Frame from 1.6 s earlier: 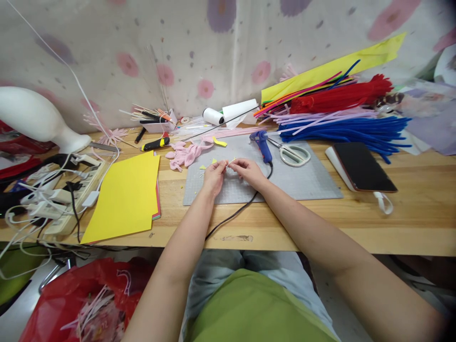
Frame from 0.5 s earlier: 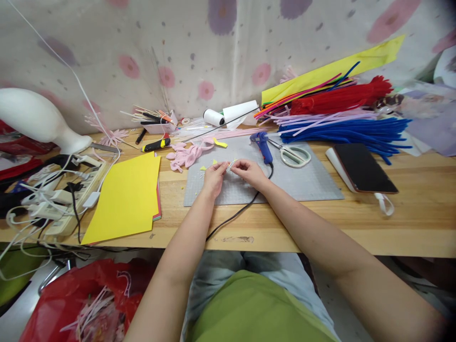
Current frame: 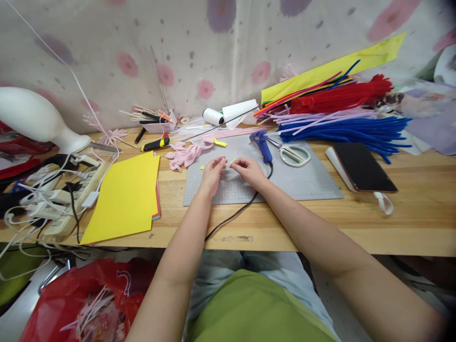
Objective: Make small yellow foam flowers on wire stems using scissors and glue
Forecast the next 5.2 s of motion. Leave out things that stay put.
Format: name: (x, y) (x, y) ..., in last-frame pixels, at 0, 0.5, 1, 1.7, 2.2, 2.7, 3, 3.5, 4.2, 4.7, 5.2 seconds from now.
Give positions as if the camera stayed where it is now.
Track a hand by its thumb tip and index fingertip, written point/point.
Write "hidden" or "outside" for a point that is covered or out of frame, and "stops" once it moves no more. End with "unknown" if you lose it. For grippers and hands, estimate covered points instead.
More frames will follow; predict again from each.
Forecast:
white-handled scissors: (288, 151) (288, 151) (288, 151) (294, 146) (301, 161) (246, 164) (249, 166) stops
left hand: (226, 158)/(226, 158) (231, 167)/(229, 167) (221, 162)/(221, 163) stops
right hand: (230, 164)/(232, 169) (232, 169)/(232, 172) (283, 136)/(280, 140) (296, 154)/(301, 152) (294, 170)/(300, 164) (248, 170)/(251, 163) (251, 171)/(254, 165) (251, 172)/(255, 167) (251, 171)/(256, 167) stops

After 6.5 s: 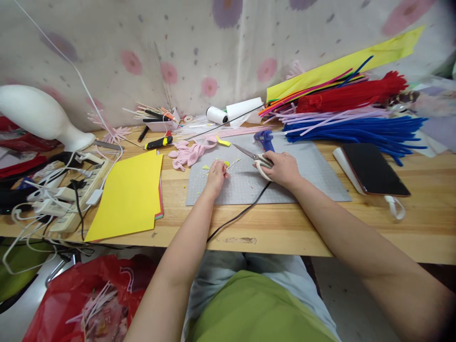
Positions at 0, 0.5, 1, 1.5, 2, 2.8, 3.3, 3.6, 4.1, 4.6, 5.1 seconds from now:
white-handled scissors: (258, 160) (259, 159) (258, 159) (259, 159) (258, 166) (258, 168) (285, 153) (301, 144) (295, 147) (292, 149) (297, 151)

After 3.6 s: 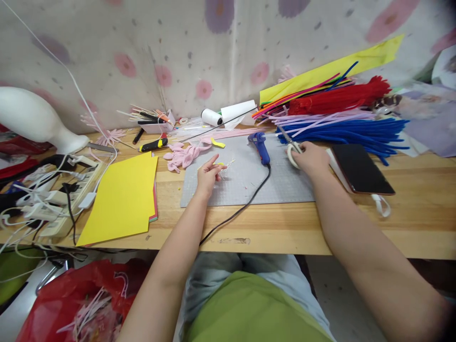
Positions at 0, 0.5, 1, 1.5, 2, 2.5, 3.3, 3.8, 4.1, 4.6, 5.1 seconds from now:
small yellow foam flower piece: (222, 166) (217, 160) (227, 161) (227, 164) (232, 164) (229, 163) (231, 163) (231, 164) (230, 165) (231, 165) (230, 161)
left hand: (222, 167)/(218, 153) (215, 155)/(216, 144) (232, 159)/(222, 147) (230, 162)/(227, 151) (235, 164)/(226, 144) (233, 163)/(227, 150) (233, 165)/(232, 165) (231, 164)/(230, 166) (229, 166)/(224, 164) (230, 166)/(224, 164) (230, 162)/(219, 163)
right hand: (288, 151)/(297, 152) (284, 153)/(291, 155) (282, 157)/(288, 154) (291, 137)/(287, 147) (232, 165)/(231, 168) (227, 163)/(231, 166) (231, 162)/(230, 164) (233, 163)/(232, 162) (233, 164)/(231, 165) (232, 164)/(231, 167) (242, 157)/(241, 161)

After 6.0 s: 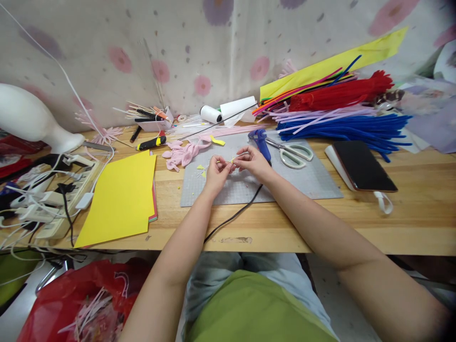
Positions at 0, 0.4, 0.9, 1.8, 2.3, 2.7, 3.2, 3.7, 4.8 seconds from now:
blue hot glue gun: (260, 141) (260, 141) (260, 141) (260, 141) (262, 140) (252, 154) (248, 157) (247, 158) (272, 141)
small yellow foam flower piece: (232, 161) (232, 158) (231, 159) (222, 162) stops
left hand: (235, 163)/(223, 163) (232, 158)/(231, 159) (231, 157)/(233, 158) (221, 158)/(223, 158) (221, 159)/(221, 160) stops
right hand: (233, 162)/(239, 154) (233, 159)/(241, 153) (231, 159)/(240, 154) (249, 158)/(261, 155) (253, 149)/(258, 146) (246, 162)/(253, 169) (240, 165)/(243, 167) (239, 166)/(242, 166) (260, 144)/(264, 154)

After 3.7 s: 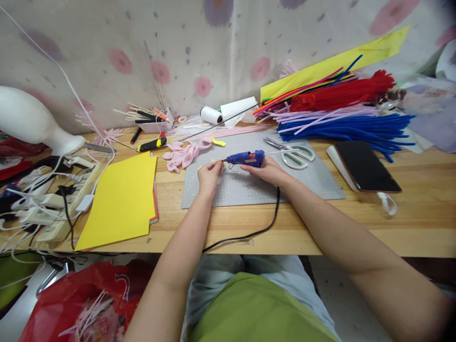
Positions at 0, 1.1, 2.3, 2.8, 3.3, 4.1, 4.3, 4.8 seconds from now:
blue hot glue gun: (249, 159) (273, 142) (263, 142) stops
left hand: (222, 161)/(223, 161) (223, 160)/(221, 162) (219, 159)/(211, 158) (222, 158)/(218, 154) (234, 159)/(230, 148) (229, 155)/(225, 159) (234, 164)/(228, 160) (226, 152)/(223, 149)
right hand: (240, 167)/(243, 167) (262, 145)/(265, 155) (259, 148)/(270, 142) (262, 146)/(275, 138) stops

